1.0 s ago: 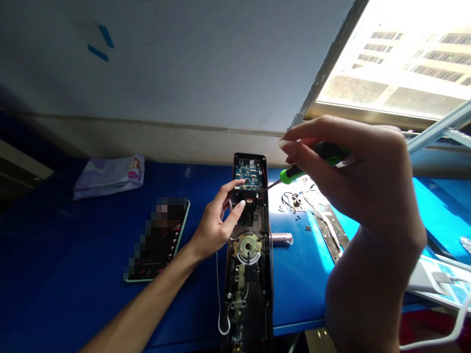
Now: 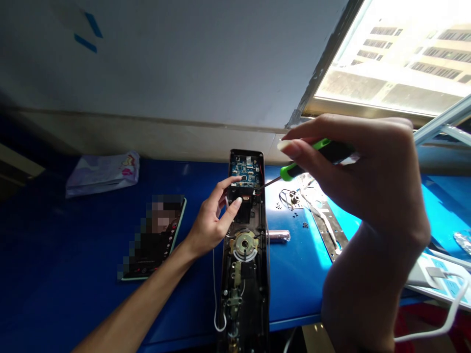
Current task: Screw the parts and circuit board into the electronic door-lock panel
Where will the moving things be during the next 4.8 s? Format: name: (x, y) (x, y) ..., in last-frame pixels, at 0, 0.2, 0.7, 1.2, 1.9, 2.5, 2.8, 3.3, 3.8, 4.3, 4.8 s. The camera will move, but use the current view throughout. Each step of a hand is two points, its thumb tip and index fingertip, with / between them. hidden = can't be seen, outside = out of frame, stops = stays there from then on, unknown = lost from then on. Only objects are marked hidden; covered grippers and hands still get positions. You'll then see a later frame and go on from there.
green and black screwdriver: (300, 166) (300, 166) (299, 163) (301, 161) (302, 160) (305, 163) (304, 160) (302, 155) (303, 156) (317, 145) (334, 148)
left hand: (241, 201)/(242, 179) (241, 201)/(242, 179) (242, 200)/(241, 179) (242, 200)/(242, 179) (242, 200)/(242, 179) (242, 200)/(242, 179) (242, 201)/(242, 179) (242, 200)/(242, 180) (242, 201)/(241, 179) (240, 201)/(241, 179) (248, 211)/(250, 201)
right hand: (284, 155)/(283, 156) (292, 161)/(278, 144) (286, 161)/(277, 147) (290, 165)/(281, 148) (287, 172)/(280, 143) (277, 153)/(282, 145) (290, 164)/(280, 131) (291, 164)/(279, 124) (295, 168)/(281, 128) (306, 160)/(298, 113) (295, 154)/(344, 91)

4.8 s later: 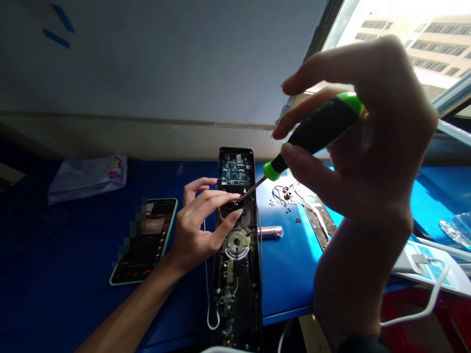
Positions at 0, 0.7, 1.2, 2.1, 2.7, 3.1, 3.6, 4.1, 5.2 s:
green and black screwdriver: hidden hidden (356, 164) (383, 164) (370, 164) (320, 163) (266, 160) (269, 173) (253, 231)
left hand: (236, 210)/(239, 199) (238, 202)/(245, 201) (269, 190)/(271, 201) (268, 190)/(274, 194) (277, 181)/(276, 189) (229, 176)/(225, 153) (225, 202)/(223, 177) (217, 190)/(217, 169) (225, 201)/(220, 176)

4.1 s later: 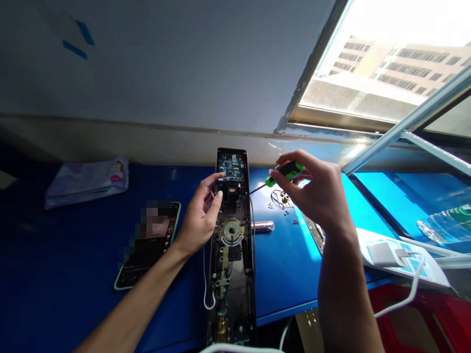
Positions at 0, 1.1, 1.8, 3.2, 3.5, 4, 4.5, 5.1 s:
green and black screwdriver: (278, 176) (257, 231) (267, 245) stops
left hand: (225, 193)/(223, 174) (232, 203)/(227, 180) (226, 201)/(222, 179) (224, 201)/(219, 177) (223, 202)/(218, 178) (223, 201)/(218, 178) (216, 198)/(216, 178) (217, 199)/(217, 179)
right hand: (273, 175)/(274, 169) (257, 227)/(258, 230) (247, 209)/(241, 207) (246, 188)/(244, 190) (236, 181)/(232, 180) (233, 205)/(228, 200) (242, 192)/(236, 194) (238, 191)/(231, 188)

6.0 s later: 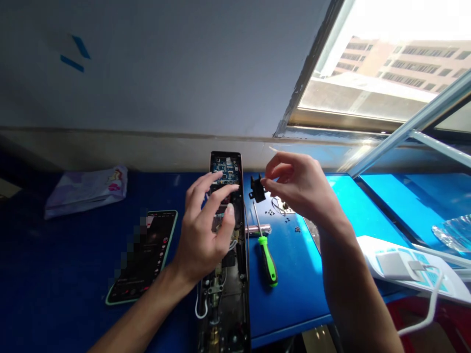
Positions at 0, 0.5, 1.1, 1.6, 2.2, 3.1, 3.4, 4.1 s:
black plastic bracket: (258, 189) (303, 228) (304, 239) hidden hidden hidden hidden hidden
left hand: (230, 206)/(237, 188) (287, 234)/(281, 236) (290, 241)/(284, 239) (259, 210)/(264, 202) (215, 208)/(217, 188) stops
right hand: (267, 184)/(266, 182) (309, 222)/(307, 220) (302, 226)/(305, 224) (279, 213)/(281, 216) (230, 194)/(225, 195) (231, 198)/(226, 202) stops

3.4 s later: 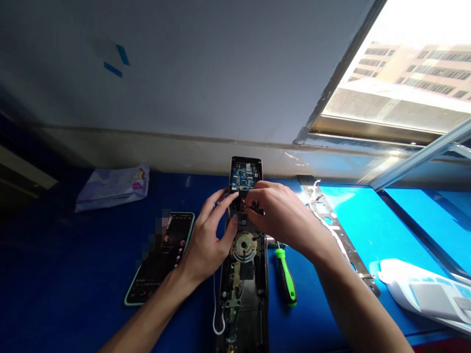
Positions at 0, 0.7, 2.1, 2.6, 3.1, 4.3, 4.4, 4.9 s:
small copper-coloured sensor module: (245, 203) (244, 203) (245, 203) (245, 204) (251, 203) (285, 209) (285, 209) hidden
left hand: (235, 215)/(238, 195) (235, 215)/(238, 194) (234, 215)/(237, 195) (237, 216)/(241, 201) (236, 216)/(243, 201) (289, 217)/(287, 217) (289, 217)/(287, 217) (269, 204)/(275, 195)
right hand: (252, 206)/(248, 210) (251, 206)/(248, 208) (257, 205)/(247, 206) (254, 207)/(246, 207) (257, 205)/(253, 208) (281, 210)/(279, 204) (281, 210)/(279, 204) (279, 218)/(277, 211)

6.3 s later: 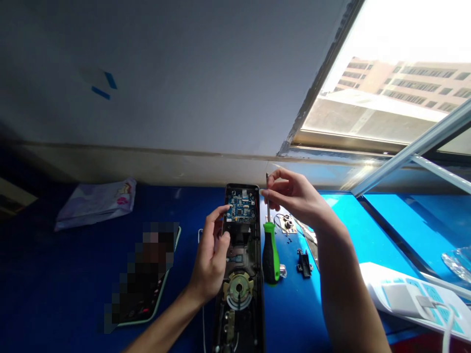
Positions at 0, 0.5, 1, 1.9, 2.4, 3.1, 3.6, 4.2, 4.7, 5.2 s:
green and black screwdriver: (270, 239) (266, 226) (269, 218) (290, 169) (284, 174) (290, 184) (296, 194) (289, 200) stops
left hand: (225, 230)/(227, 208) (242, 230)/(266, 219) (253, 215)/(266, 208) (229, 225)/(233, 204) (229, 224)/(244, 214) (228, 223)/(244, 218) (230, 223)/(244, 217) (231, 225)/(244, 219) stops
right hand: (258, 196)/(270, 190) (268, 176)/(285, 179) (285, 170)/(281, 185) (283, 176)/(294, 143) (278, 176)/(284, 148) (271, 176)/(285, 176) (273, 171)/(302, 192) (267, 170)/(288, 198) (286, 188)/(280, 181) (283, 191)/(276, 172)

